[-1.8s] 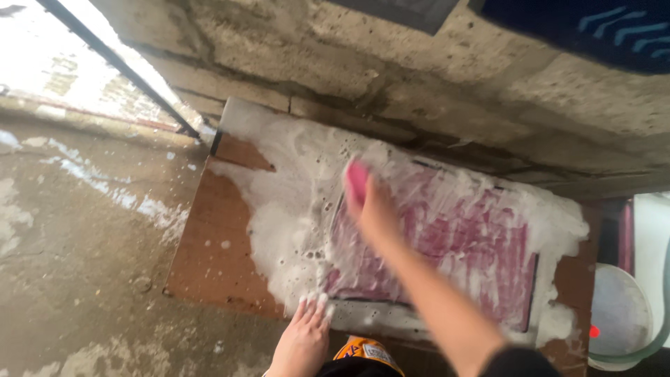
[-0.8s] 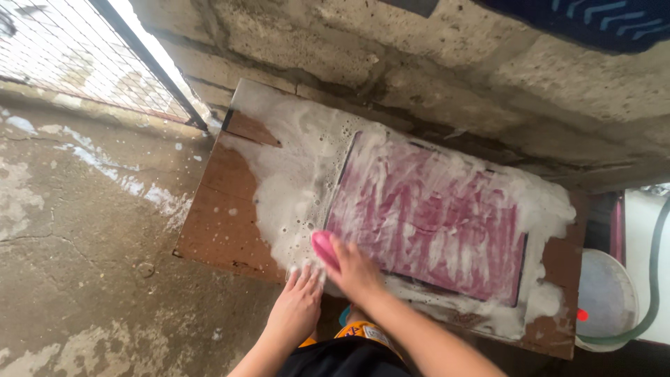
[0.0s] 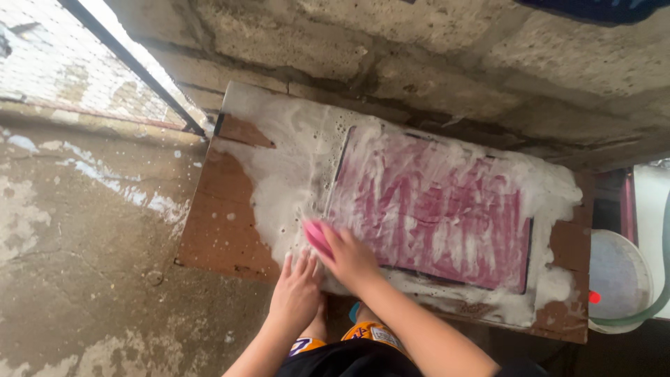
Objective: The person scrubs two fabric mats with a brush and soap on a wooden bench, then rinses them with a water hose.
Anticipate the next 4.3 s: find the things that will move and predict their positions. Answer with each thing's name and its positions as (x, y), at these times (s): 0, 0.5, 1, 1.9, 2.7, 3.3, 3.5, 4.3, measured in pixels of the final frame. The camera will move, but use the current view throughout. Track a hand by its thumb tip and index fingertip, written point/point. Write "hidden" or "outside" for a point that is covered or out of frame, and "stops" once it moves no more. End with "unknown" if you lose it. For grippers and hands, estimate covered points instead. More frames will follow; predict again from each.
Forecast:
pink scrub brush: (318, 239) (325, 245) (340, 247) (303, 226) (360, 261) (360, 250) (316, 220) (332, 185)
left hand: (315, 289)/(314, 264) (311, 286)/(312, 264) (313, 287)/(314, 262) (311, 286)/(311, 261) (306, 287)/(310, 258) (322, 284)/(324, 255) (328, 286)/(326, 258) (328, 274)/(332, 247)
right hand: (319, 253)/(324, 222) (328, 262)/(329, 230) (338, 263)/(339, 229) (306, 245)/(304, 215) (356, 275)/(358, 241) (359, 264)/(362, 233) (319, 235)/(320, 206) (330, 197)/(342, 177)

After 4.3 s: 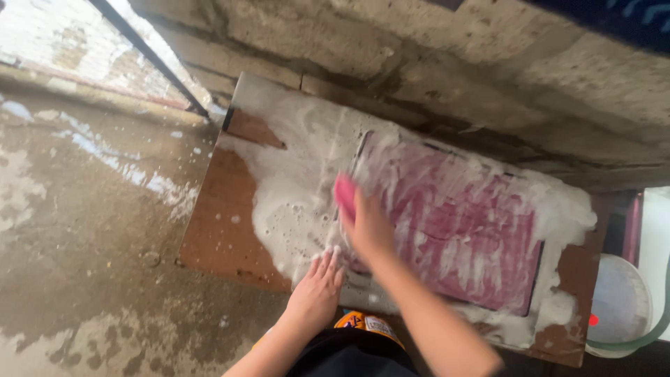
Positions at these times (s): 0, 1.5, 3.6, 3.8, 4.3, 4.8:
pink scrub brush: (345, 197) (372, 186) (462, 282) (462, 282) (496, 267) (493, 277)
green hose with teal spray nozzle: (623, 346) (623, 346) (568, 365) (546, 317) (654, 330) outside
left hand: (335, 289)/(340, 261) (331, 290)/(336, 269) (455, 271)/(451, 247) (461, 275)/(455, 253) (526, 294)/(518, 283) (522, 296)/(529, 313)
right hand: (343, 211)/(357, 190) (370, 195)/(381, 192) (514, 309)/(512, 312) (514, 301)/(514, 304) (606, 339)/(601, 340) (532, 350)/(519, 362)

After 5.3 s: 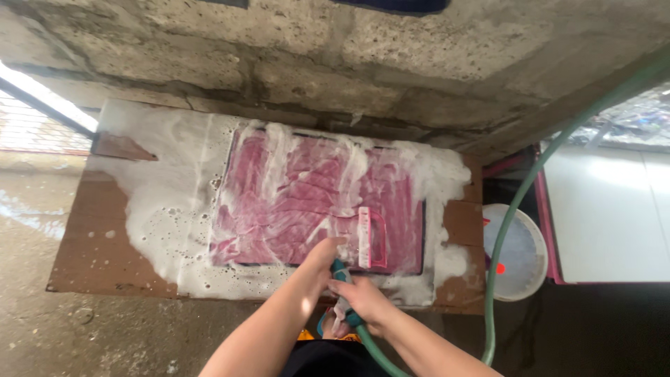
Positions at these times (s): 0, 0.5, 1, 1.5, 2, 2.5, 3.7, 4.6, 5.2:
green hose with teal spray nozzle: (345, 291) (336, 284) (331, 286) (322, 287) (322, 284) (321, 284) (336, 294) (311, 294) (247, 297)
left hand: (346, 237)/(350, 248) (326, 206)/(328, 220) (332, 208)/(333, 219) (327, 216)/(328, 231) (328, 217)/(320, 230) (329, 221)/(328, 235) (326, 225)/(335, 235) (292, 226)/(302, 237) (225, 245)/(226, 240)
right hand: (332, 282)/(332, 294) (324, 276)/(328, 290) (313, 272)/(316, 284) (308, 274)/(312, 282) (307, 271)/(309, 276) (308, 271)/(312, 273) (324, 215)/(318, 223) (308, 254)/(306, 246) (258, 280)/(258, 256)

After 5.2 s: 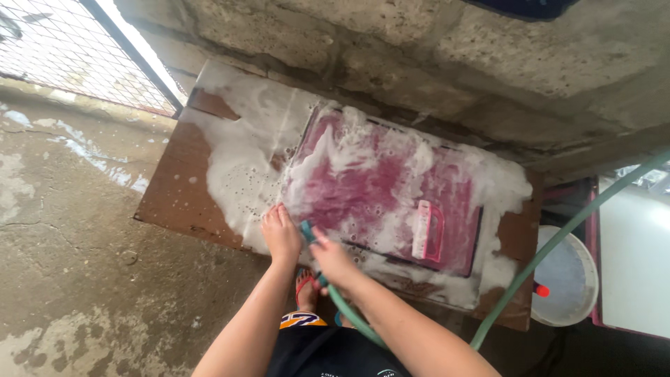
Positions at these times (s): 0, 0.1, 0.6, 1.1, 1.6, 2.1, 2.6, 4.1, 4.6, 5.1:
pink scrub brush: (428, 231) (428, 231) (428, 231) (428, 231) (428, 231) (428, 231) (428, 231) (392, 202) (368, 191) (362, 192)
green hose with teal spray nozzle: (315, 251) (306, 248) (318, 236) (339, 190) (338, 173) (344, 170) (346, 174) (421, 257) (391, 259) (389, 244)
left hand: (281, 208)/(280, 204) (275, 208)/(278, 205) (280, 207)/(279, 202) (288, 211)/(284, 201) (292, 212)/(287, 197) (292, 210)/(286, 195) (293, 211)/(285, 195) (388, 210)/(375, 208) (356, 191)/(348, 187) (349, 191)/(344, 188)
right hand: (311, 245)/(311, 224) (304, 243)/(307, 224) (316, 224)/(319, 206) (336, 183)/(340, 167) (336, 164)/(339, 148) (338, 163)/(348, 145) (333, 181)/(350, 155) (407, 265)/(419, 235) (383, 266)/(390, 230) (376, 253)/(388, 219)

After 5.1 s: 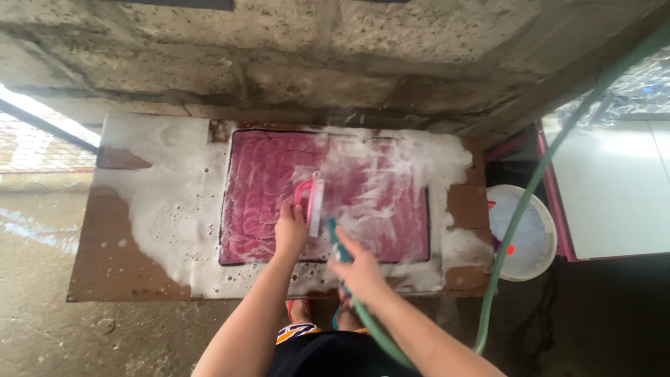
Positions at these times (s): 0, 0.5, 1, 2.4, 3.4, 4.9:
pink scrub brush: (309, 204) (196, 204) (184, 207) stops
green hose with teal spray nozzle: (341, 252) (352, 278) (332, 284) (404, 199) (366, 196) (298, 265)
left hand: (298, 206)/(294, 204) (203, 208)/(193, 208) (274, 234)/(256, 209) (390, 172)/(393, 147) (357, 186)/(365, 160) (272, 237)/(258, 208)
right hand: (329, 265)/(336, 227) (333, 289)/(342, 254) (322, 294)/(332, 260) (396, 205)/(401, 180) (356, 202)/(365, 175) (285, 280)/(289, 245)

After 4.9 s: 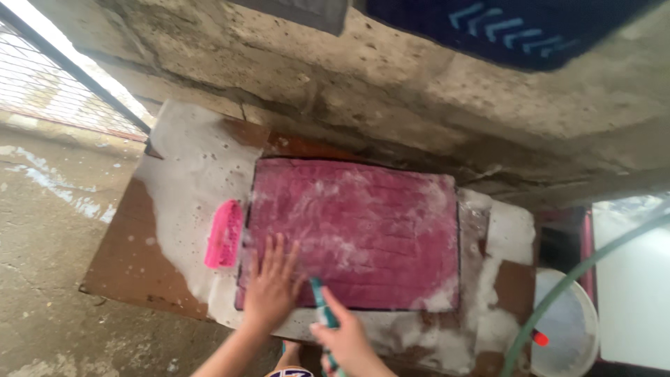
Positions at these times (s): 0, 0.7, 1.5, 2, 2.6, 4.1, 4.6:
pink scrub brush: (223, 235) (177, 232) (173, 247) stops
green hose with teal spray nozzle: (326, 314) (308, 265) (296, 334) (288, 348) outside (389, 304) (373, 257)
pink fabric mat with gray patterned reverse: (353, 236) (353, 236) (353, 236) (353, 236) (353, 236) (312, 226) (291, 225)
left hand: (301, 272)/(293, 239) (196, 239)/(166, 209) (278, 263)/(267, 233) (282, 251)/(290, 236) (428, 306)/(431, 280) (287, 233)/(267, 232) (344, 251)/(328, 219)
right hand: (309, 329)/(318, 287) (291, 286)/(305, 239) (288, 353)/(295, 306) (281, 371)/(289, 323) outside/(443, 351) (377, 322)/(387, 280) (364, 270)/(376, 235)

